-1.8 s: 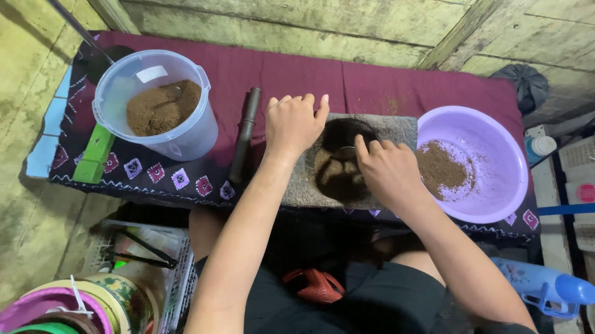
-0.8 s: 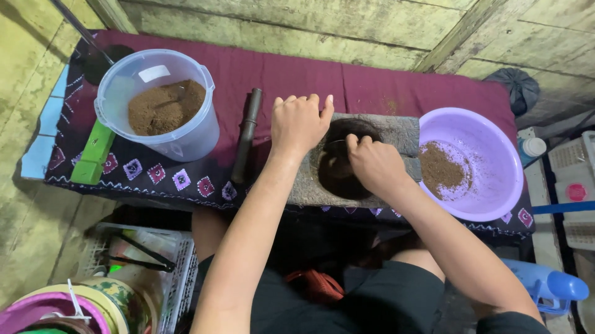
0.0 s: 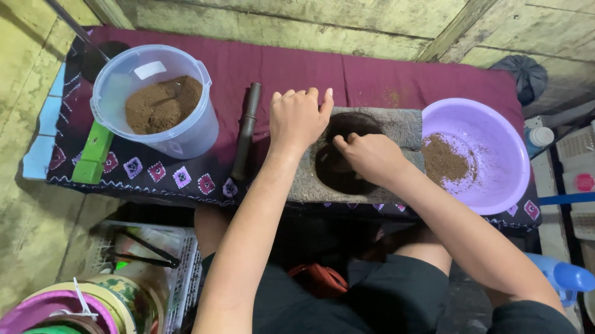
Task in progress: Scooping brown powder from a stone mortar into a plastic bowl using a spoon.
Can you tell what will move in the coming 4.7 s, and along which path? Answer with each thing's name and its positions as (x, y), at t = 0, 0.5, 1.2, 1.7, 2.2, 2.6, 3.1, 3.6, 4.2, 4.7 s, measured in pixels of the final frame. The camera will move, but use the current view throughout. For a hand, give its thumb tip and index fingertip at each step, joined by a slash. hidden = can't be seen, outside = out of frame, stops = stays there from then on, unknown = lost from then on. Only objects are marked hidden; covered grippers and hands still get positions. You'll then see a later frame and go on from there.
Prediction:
metal spoon: (347, 150) (350, 159) (349, 159) (356, 164) (357, 162) (360, 170) (358, 172) (347, 176) (350, 151) (474, 138)
right hand: (356, 155)/(344, 140) (374, 161)/(360, 153) (374, 159)/(360, 148) (379, 161)/(372, 161) (376, 159)/(378, 163) (375, 161)/(382, 168) (368, 158)/(381, 168) (359, 173)/(368, 177) (351, 154)/(351, 154) (480, 144)/(481, 140)

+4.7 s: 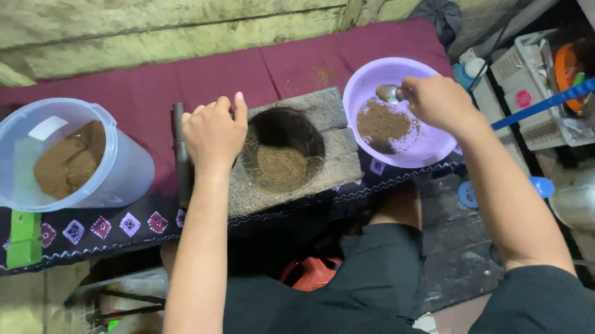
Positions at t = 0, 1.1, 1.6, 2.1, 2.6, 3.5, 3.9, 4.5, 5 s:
metal spoon: (398, 94) hidden (273, 140) (290, 160) (292, 136) (276, 131) (295, 148) (298, 155) (300, 157)
right hand: (404, 98)/(405, 93) (289, 150)/(270, 142) (286, 142)/(285, 141) (300, 158)/(302, 151) (318, 132)/(303, 128) (292, 147)/(281, 137) (309, 160)/(301, 154) (309, 165)/(308, 165) (311, 157)/(314, 163)

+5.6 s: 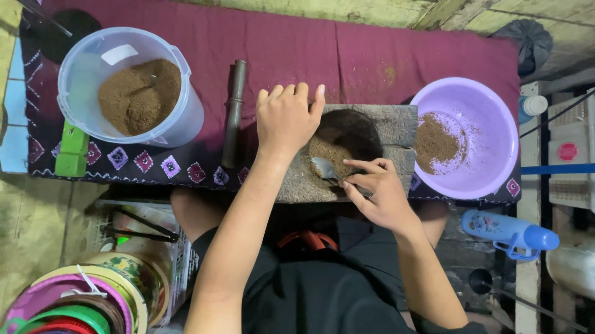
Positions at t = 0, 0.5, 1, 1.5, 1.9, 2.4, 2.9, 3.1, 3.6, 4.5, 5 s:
metal spoon: (337, 180) (393, 162) (472, 155) (370, 136) (371, 151) (368, 141) (353, 141) (353, 161) (348, 163) (326, 151) (356, 137)
right hand: (346, 185)/(344, 190) (411, 165)/(397, 168) (472, 164)/(470, 159) (372, 154)/(371, 145) (378, 167)/(376, 159) (370, 159)/(369, 152) (353, 162)/(352, 155) (362, 178)/(358, 172) (357, 184)/(350, 177) (333, 169)/(326, 160) (364, 159)/(360, 151)

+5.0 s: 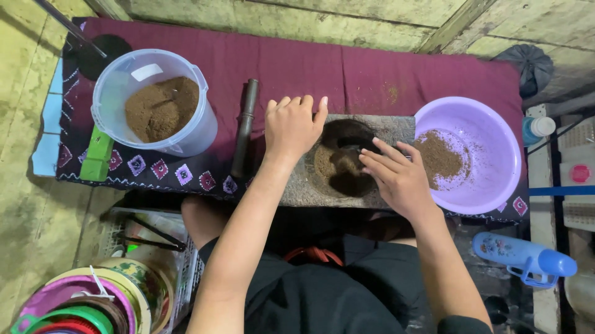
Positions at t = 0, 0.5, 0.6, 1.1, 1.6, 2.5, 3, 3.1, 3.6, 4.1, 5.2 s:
metal spoon: (357, 148) (367, 153) (369, 168) (369, 172) (365, 181) (335, 194) (365, 180) (393, 174) (470, 173) (430, 163) (355, 137)
left hand: (327, 103)/(309, 113) (327, 103)/(310, 113) (327, 103)/(310, 114) (327, 109)/(309, 117) (326, 116)/(307, 126) (327, 112)/(309, 121) (327, 103)/(309, 114) (327, 103)/(309, 115) (325, 105)/(310, 117) (331, 102)/(312, 116) (325, 102)/(310, 114)
right hand: (364, 170)/(360, 161) (371, 168)/(369, 165) (374, 181)/(372, 178) (374, 179)/(374, 181) (372, 184)/(372, 189) (336, 196)/(338, 201) (370, 176)/(365, 184) (401, 169)/(395, 177) (469, 178)/(467, 176) (424, 170)/(427, 172) (375, 167)/(367, 142)

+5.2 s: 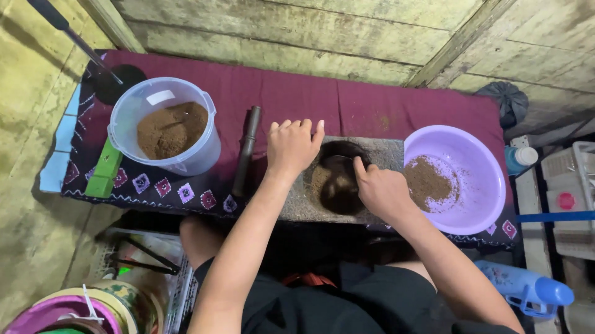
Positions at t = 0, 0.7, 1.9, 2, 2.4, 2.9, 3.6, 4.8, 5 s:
metal spoon: (350, 159) (339, 184) (340, 172) (334, 169) (337, 172) (341, 172) (362, 179) (348, 200) (342, 203)
right hand: (369, 186)/(361, 164) (373, 193)/(347, 180) (373, 193)/(347, 171) (366, 193)/(342, 171) (372, 192)/(344, 170) (374, 190)/(348, 170) (386, 204)/(369, 182) (364, 201)/(370, 205) (358, 206)/(366, 210)

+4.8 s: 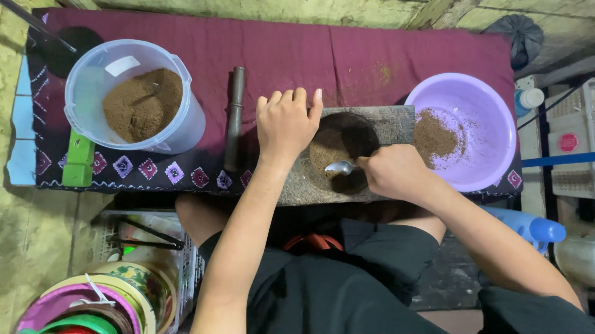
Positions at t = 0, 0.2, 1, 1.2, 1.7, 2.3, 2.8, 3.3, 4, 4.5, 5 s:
metal spoon: (351, 168) (346, 172) (360, 164) (417, 138) (481, 123) (369, 127) (348, 130) (346, 134) (350, 142) (350, 153) (348, 170)
left hand: (319, 95)/(302, 107) (320, 94)/(302, 106) (322, 88)/(304, 104) (321, 88)/(303, 105) (322, 88)/(304, 105) (321, 89)/(302, 103) (318, 85)/(300, 96) (319, 87)/(300, 95) stops
right hand: (370, 168)/(375, 171) (364, 175)/(372, 178) (376, 164)/(368, 162) (436, 149)/(426, 141) (484, 144)/(487, 133) (372, 132)/(379, 129) (345, 126)/(355, 122) (341, 134)/(346, 130) (350, 130)/(347, 131) (346, 135)/(337, 124) (329, 156)/(324, 156)

